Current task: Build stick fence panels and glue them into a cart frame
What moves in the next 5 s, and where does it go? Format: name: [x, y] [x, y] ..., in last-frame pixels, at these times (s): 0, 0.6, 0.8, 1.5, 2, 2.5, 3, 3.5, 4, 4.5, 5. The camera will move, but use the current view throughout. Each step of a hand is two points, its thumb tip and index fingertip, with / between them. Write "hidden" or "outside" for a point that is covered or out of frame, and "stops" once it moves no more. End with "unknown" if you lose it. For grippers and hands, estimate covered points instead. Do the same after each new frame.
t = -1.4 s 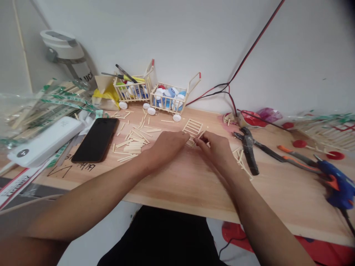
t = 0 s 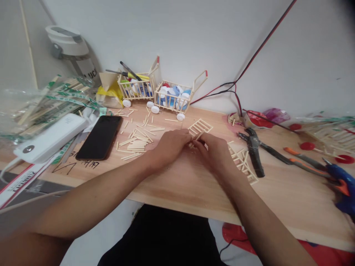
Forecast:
small stick fence panel: [200, 129] [201, 129] [202, 132] [204, 137] [203, 138] [204, 138] [205, 138] [208, 139] [208, 139] [208, 140] [203, 140]
left hand: [191, 143]/[191, 146] [190, 142]/[189, 146] [191, 142]/[191, 145] [190, 143]/[191, 143] [191, 144]/[189, 147] [187, 141]/[191, 143] [190, 141]/[192, 146] [190, 141]/[192, 146] [191, 142]/[190, 146] [197, 136]/[203, 133] [202, 134]/[197, 137]
right hand: [194, 141]/[193, 145] [193, 142]/[193, 146] [193, 142]/[194, 146] [197, 139]/[195, 142] [197, 139]/[195, 143] [197, 139]/[195, 142] [196, 139]/[194, 143] [195, 139]/[194, 144] [195, 138]/[195, 144] [197, 138]/[195, 143] [199, 139]/[198, 133]

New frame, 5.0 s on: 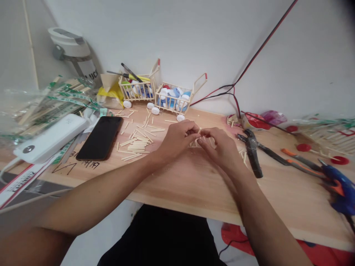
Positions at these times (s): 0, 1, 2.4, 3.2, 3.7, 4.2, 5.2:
right hand: [199, 140]/[198, 134] [195, 148]/[196, 133] [195, 148]/[196, 134] [194, 148]/[193, 135] [194, 147]/[195, 133] [194, 147]/[195, 133] [212, 135]/[207, 136]

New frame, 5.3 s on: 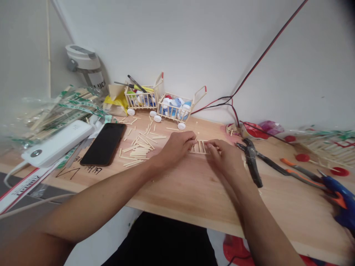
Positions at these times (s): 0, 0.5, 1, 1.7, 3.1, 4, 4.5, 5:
large stick fence panel: [241, 172] [241, 172] [241, 172] [235, 171] [216, 178] stops
short wooden stick: [196, 136] [196, 136] [195, 136] [197, 136] [189, 142] stops
left hand: [196, 141]/[191, 149] [197, 142]/[190, 148] [195, 142]/[191, 149] [195, 141]/[191, 148] [183, 148]/[187, 149] [189, 150]/[189, 152] stops
right hand: [210, 145]/[206, 146] [204, 150]/[202, 147] [220, 143]/[217, 142] [226, 169]/[235, 152] [196, 147]/[195, 149] [193, 147]/[194, 151] [194, 149]/[193, 150] [198, 147]/[196, 143]

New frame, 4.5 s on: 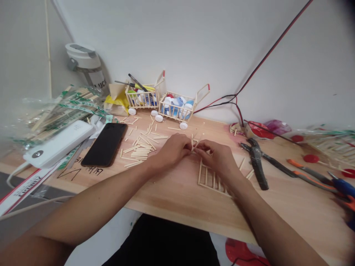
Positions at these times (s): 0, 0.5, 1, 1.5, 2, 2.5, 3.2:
large stick fence panel: [217, 179] [217, 179] [217, 179] [220, 181] [251, 140] [229, 131] [226, 131]
left hand: [190, 151]/[190, 152] [189, 150]/[195, 148] [186, 142]/[192, 142] [187, 136]/[190, 138] [189, 129]/[193, 124] [189, 132]/[194, 126] [189, 133]/[194, 128]
right hand: [196, 150]/[195, 150] [201, 147]/[198, 144] [234, 150]/[230, 147] [221, 190]/[214, 170] [253, 152]/[249, 127] [230, 138]/[223, 122] [227, 138]/[221, 122]

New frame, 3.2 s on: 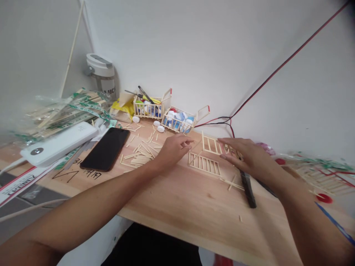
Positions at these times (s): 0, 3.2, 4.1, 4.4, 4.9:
large stick fence panel: [222, 149] [222, 195] [212, 197] stops
left hand: [190, 146]/[194, 142] [187, 153]/[196, 148] [190, 155]/[198, 150] stops
right hand: [223, 155]/[218, 140] [222, 205]/[220, 183] [232, 194]/[222, 182] [257, 182]/[251, 183] [233, 184]/[232, 184]

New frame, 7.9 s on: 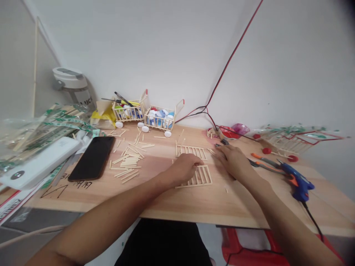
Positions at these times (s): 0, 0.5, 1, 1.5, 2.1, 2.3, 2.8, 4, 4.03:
large stick fence panel: [194, 176] [192, 174] [190, 174] [210, 137] [198, 132] [198, 133] stops
left hand: [195, 167]/[204, 166] [187, 135]/[194, 132] [168, 130]/[172, 128] [175, 128]/[178, 125] [178, 136]/[181, 133] [181, 139]/[184, 136] [183, 141]/[186, 140] [183, 143]/[185, 144] [183, 143]/[185, 144]
right hand: [217, 153]/[215, 150] [197, 178]/[194, 165] [182, 184]/[177, 168] [206, 143]/[202, 128] [195, 140]/[189, 128] [194, 140]/[187, 128] [192, 140]/[187, 128] stops

